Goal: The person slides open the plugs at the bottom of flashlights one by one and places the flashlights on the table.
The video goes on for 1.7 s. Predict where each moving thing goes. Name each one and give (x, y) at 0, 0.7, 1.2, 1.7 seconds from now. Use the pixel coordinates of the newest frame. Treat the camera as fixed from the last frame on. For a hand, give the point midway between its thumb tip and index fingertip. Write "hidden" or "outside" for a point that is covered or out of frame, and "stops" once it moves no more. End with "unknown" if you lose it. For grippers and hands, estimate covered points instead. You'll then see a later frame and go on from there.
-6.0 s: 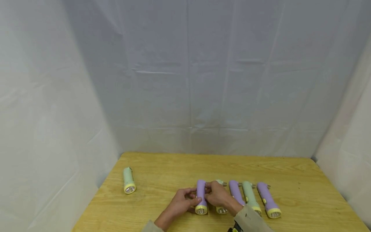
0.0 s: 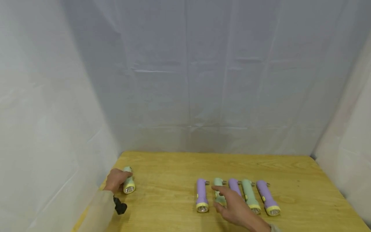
pale green flashlight with yellow rim: (129, 180) (134, 175) (147, 176) (163, 176)
left hand: (126, 174) (131, 167) (142, 166) (159, 165)
right hand: (206, 193) (209, 185) (209, 180) (208, 175)

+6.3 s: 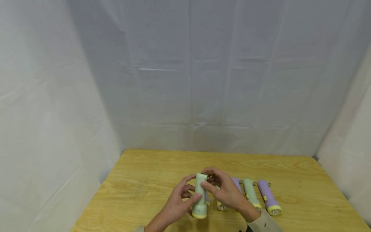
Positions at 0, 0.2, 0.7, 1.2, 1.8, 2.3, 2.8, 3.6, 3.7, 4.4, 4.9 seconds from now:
pale green flashlight with yellow rim: (201, 195) (200, 196) (199, 196) (200, 196) (200, 196) (200, 193) (200, 192) (200, 191) (200, 191) (196, 190) (190, 190)
left hand: (194, 181) (194, 181) (192, 181) (192, 181) (194, 181) (193, 180) (192, 182) (193, 183) (193, 183) (188, 183) (183, 183)

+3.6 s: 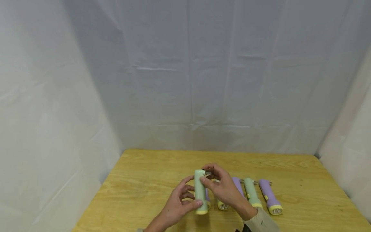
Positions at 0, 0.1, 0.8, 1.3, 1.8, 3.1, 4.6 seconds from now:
pale green flashlight with yellow rim: (200, 191) (200, 191) (196, 191) (191, 190) (186, 191) (184, 191) (185, 194)
left hand: (193, 183) (193, 183) (189, 183) (183, 183) (180, 184) stops
right hand: (195, 171) (195, 171) (199, 172) (192, 178) (187, 181) (184, 185) (184, 188)

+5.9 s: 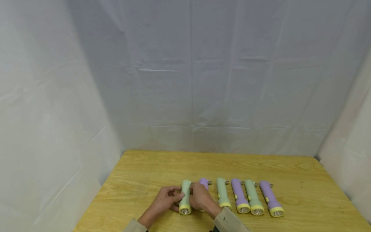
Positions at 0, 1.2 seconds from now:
right hand: (185, 194) (189, 185)

